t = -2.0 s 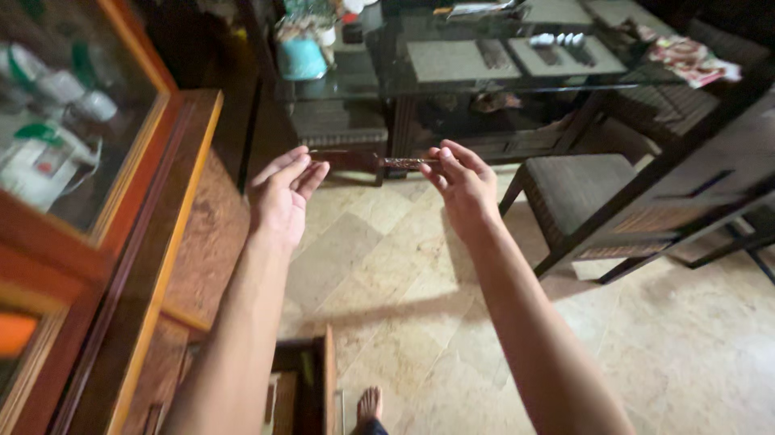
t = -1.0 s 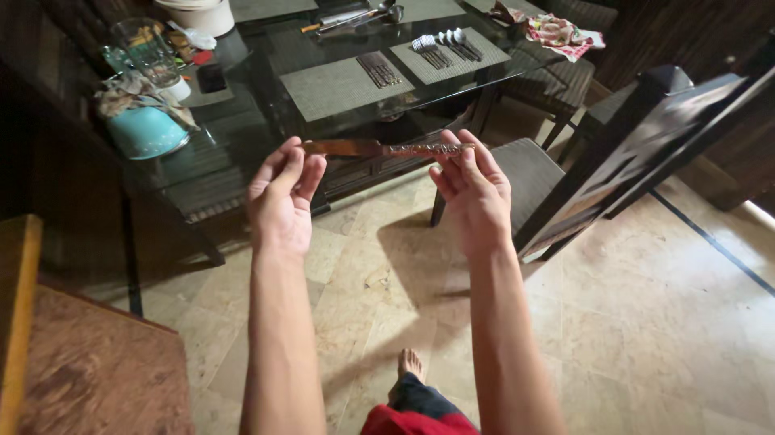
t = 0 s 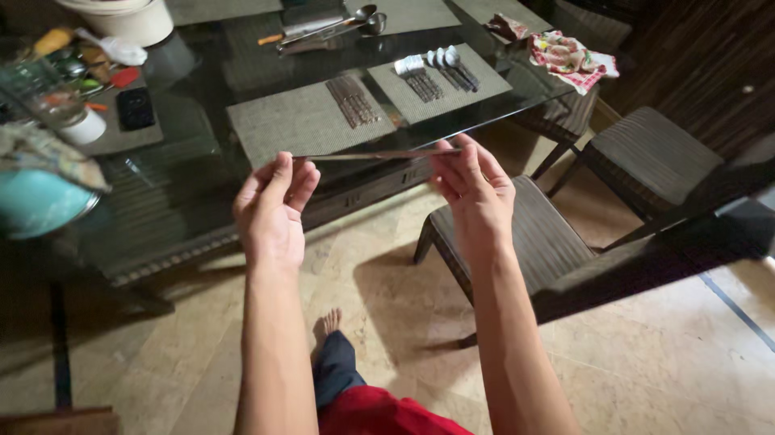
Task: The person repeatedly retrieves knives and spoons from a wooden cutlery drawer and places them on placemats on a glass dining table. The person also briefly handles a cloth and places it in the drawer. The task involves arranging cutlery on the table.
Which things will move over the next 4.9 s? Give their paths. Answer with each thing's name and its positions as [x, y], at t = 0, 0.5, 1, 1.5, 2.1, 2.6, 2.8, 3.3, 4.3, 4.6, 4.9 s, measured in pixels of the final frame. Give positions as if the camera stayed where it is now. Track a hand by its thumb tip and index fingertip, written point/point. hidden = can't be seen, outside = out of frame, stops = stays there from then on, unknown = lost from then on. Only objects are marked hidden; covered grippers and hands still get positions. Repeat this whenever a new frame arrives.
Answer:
table knife with ornate handle: [375, 155] [343, 44] [345, 24] [351, 36] [357, 85] [359, 94] [358, 93] [357, 84] hidden hidden hidden
left hand: [283, 159]/[285, 158] [280, 35]/[279, 45] [295, 10]/[298, 15] [316, 16]/[315, 17] [338, 67]/[337, 66] [343, 81]/[341, 79] [342, 81]/[340, 77] [342, 67]/[341, 63] outside outside outside
right hand: [472, 150]/[458, 138] [421, 53]/[414, 53] [400, 43]/[399, 44] [388, 63]/[390, 67] [379, 103]/[381, 104] [376, 110]/[380, 111] [376, 109]/[379, 111] [381, 97]/[384, 103] outside outside outside

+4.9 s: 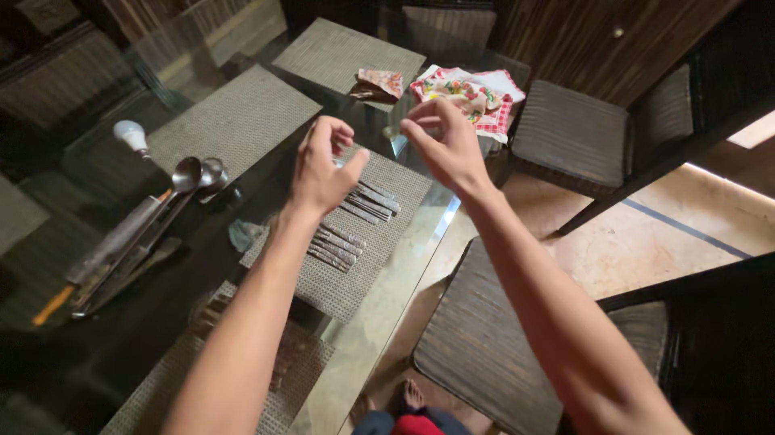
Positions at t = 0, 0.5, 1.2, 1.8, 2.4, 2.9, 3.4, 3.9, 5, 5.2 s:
white floral cloth with red checked border: [475, 97] [475, 97] [464, 89] [444, 80] [445, 95] [335, 150] [201, 373] outside outside hidden
left hand: [362, 152]/[346, 134] [396, 118]/[385, 101] [410, 112]/[395, 106] [410, 92]/[391, 84] [423, 68]/[420, 61] [293, 148]/[257, 155] outside unknown
right hand: [408, 117]/[415, 114] [453, 88]/[456, 77] [427, 113]/[435, 89] [450, 72]/[448, 71] [486, 3]/[462, 21] [420, 77]/[396, 91] [271, 340]/[261, 317] outside unknown

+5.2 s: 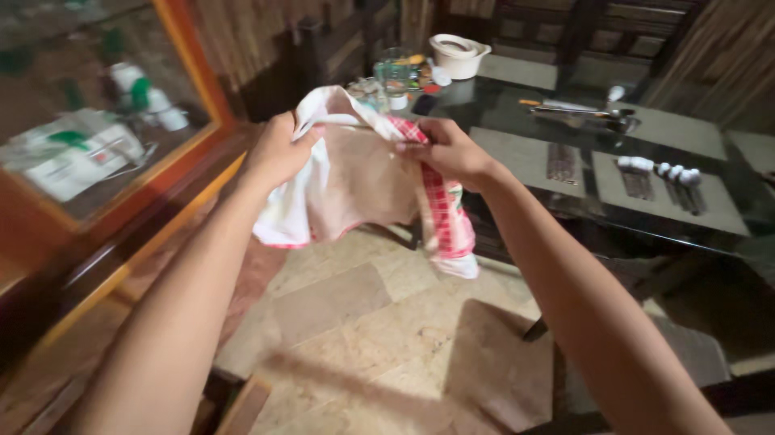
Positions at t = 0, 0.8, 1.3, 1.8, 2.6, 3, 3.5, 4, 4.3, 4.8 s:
white floral cloth with red checked border: [363, 179] [132, 346] [106, 331] [147, 340] [103, 396] stops
left hand: [323, 129]/[313, 117] [20, 381]/[28, 323] outside [26, 346]/[41, 331] outside outside outside outside outside outside/[124, 431]
right hand: [399, 148]/[401, 144] outside/[5, 304] [17, 395]/[33, 338] [10, 316]/outside [37, 378]/[43, 354] [31, 402]/[48, 388] outside/[89, 428] outside/[134, 434] [156, 431]/[161, 431] outside/[130, 426]

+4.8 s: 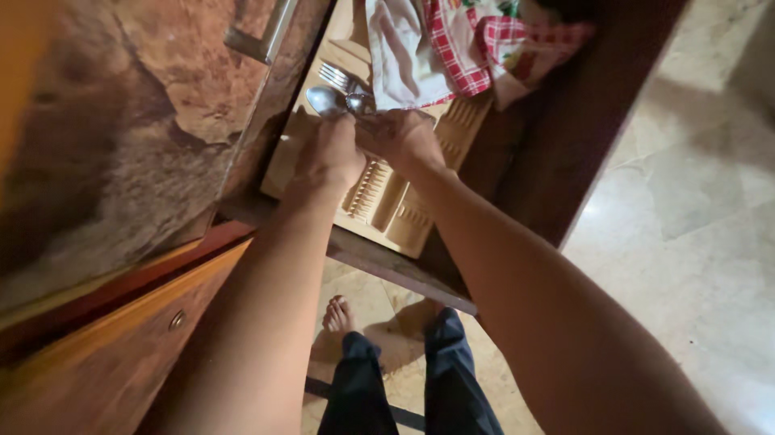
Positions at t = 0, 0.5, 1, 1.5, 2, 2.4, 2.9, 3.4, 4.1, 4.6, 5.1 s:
silver spoon with ornate handle: [344, 112] [348, 113] [396, 138] outside hidden hidden hidden hidden hidden hidden hidden
left hand: [351, 143]/[351, 127] [337, 137]/[327, 109] [335, 125]/[335, 124] [611, 76]/[597, 80] unknown
right hand: [357, 136]/[365, 121] [370, 138]/[379, 133] [436, 151]/[438, 144] outside unknown

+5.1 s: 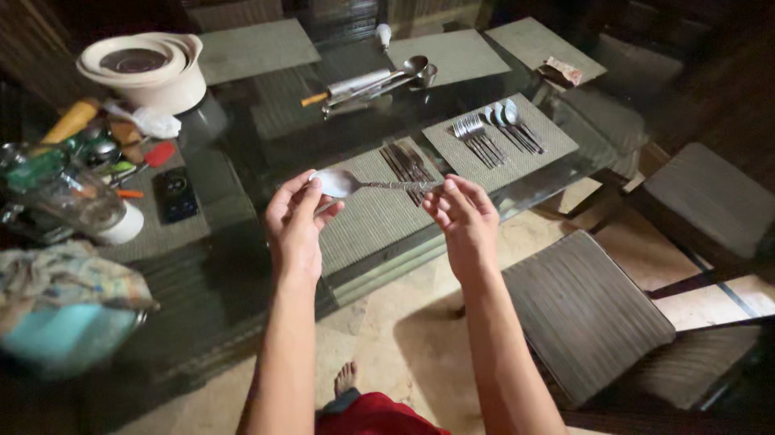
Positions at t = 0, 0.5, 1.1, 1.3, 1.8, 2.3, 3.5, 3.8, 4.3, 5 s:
silver spoon with ornate handle: [375, 185] [347, 154] [360, 170] [357, 185] stops
left hand: [314, 182]/[316, 175] [306, 145]/[307, 138] [335, 157]/[335, 146] [341, 175]/[340, 165] [340, 178]/[335, 168] [333, 105]/[337, 101] outside [330, 1]/outside outside outside
right hand: [454, 185]/[450, 179] [403, 175]/[401, 172] [389, 197]/[388, 198] [382, 209]/[385, 211] [376, 203]/[381, 205] [408, 50]/[410, 47] outside outside outside outside

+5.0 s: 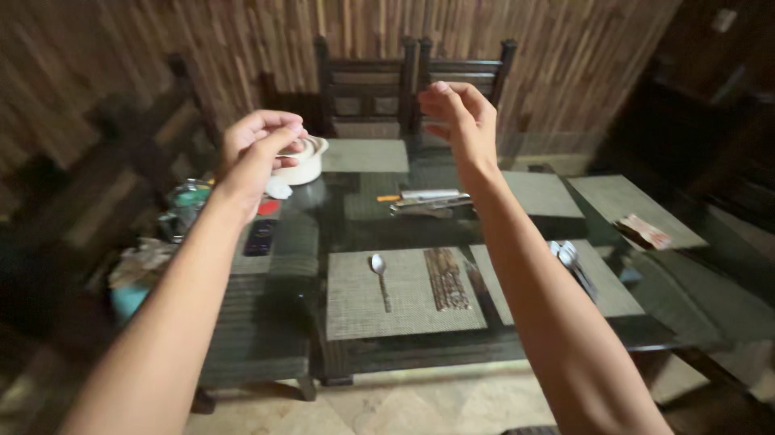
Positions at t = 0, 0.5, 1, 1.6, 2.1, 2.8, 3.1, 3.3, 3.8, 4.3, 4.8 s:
left hand: [294, 126]/[297, 123] [125, 195]/[141, 183] unknown
right hand: [442, 88]/[433, 90] [305, 79]/[300, 83] unknown

